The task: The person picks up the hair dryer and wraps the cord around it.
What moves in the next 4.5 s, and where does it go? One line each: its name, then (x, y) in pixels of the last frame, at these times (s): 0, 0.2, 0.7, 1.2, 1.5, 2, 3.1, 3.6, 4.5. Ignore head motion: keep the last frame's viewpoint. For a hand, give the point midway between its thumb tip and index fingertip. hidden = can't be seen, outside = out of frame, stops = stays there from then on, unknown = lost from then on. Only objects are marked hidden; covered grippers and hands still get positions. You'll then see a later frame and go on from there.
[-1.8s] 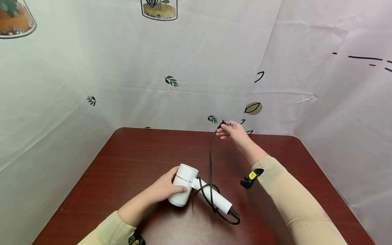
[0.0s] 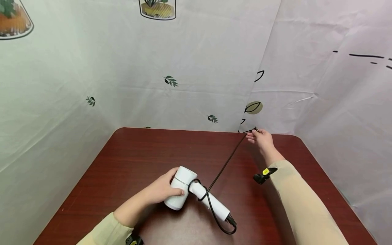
white hair dryer with black cord: (193, 186) (193, 188) (192, 181) (191, 172) (189, 170) (188, 167) (184, 156) (181, 152) (178, 152)
left hand: (180, 183) (181, 183) (178, 179) (176, 174) (176, 173) (174, 170) (170, 162) (168, 160) (164, 159)
right hand: (254, 129) (255, 130) (257, 133) (256, 139) (258, 143) (259, 147) (252, 162) (244, 173) (228, 196)

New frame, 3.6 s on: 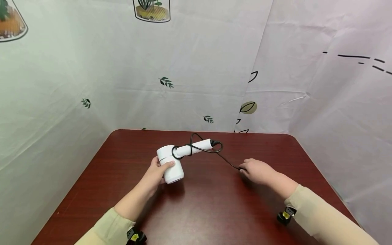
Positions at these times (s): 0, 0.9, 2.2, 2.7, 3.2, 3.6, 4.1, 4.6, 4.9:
white hair dryer with black cord: (178, 152) (174, 153) (180, 157) (185, 163) (189, 167) (190, 170) (190, 173) (192, 175) (192, 177)
left hand: (165, 160) (161, 160) (164, 161) (170, 165) (173, 168) (175, 170) (175, 172) (177, 174) (178, 175)
right hand: (239, 172) (223, 194) (201, 175) (197, 156) (204, 141) (209, 132) (217, 126) (220, 127) (221, 124)

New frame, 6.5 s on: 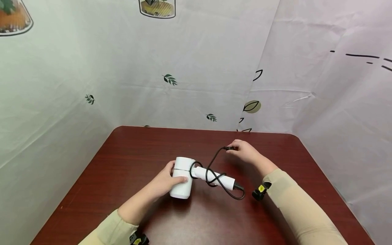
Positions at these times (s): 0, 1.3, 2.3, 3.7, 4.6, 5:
white hair dryer with black cord: (194, 171) (187, 156) (182, 154) (185, 158) (186, 162) (187, 165)
left hand: (181, 172) (174, 162) (168, 160) (168, 161) (170, 165) (171, 167)
right hand: (225, 152) (219, 172) (212, 182) (210, 182) (215, 155) (214, 149)

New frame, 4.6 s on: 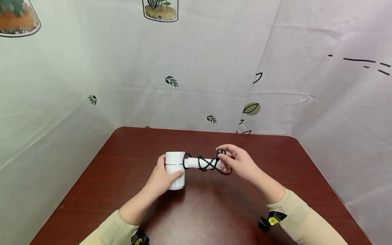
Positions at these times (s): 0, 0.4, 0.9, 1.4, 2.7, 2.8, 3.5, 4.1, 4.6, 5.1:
white hair dryer with black cord: (187, 162) (188, 165) (187, 164) (188, 165) (190, 165) (190, 166) (194, 176) (193, 173) (194, 173) (194, 170)
left hand: (171, 165) (172, 167) (170, 166) (171, 166) (175, 167) (175, 167) (178, 173) stops
right hand: (215, 155) (214, 150) (210, 151) (200, 174) (198, 154) (199, 154) (209, 148) (213, 152) (217, 157) (214, 159)

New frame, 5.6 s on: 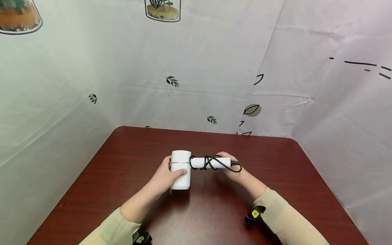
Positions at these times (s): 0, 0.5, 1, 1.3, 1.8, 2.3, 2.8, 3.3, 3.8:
white hair dryer with black cord: (193, 163) (193, 159) (194, 158) (194, 157) stops
left hand: (178, 165) (178, 162) (180, 160) (180, 159) (180, 157) (181, 156) (178, 153) (178, 151) (172, 152)
right hand: (213, 165) (206, 167) (204, 168) (203, 166) (203, 166) (205, 164) (205, 165) (208, 166) (213, 167)

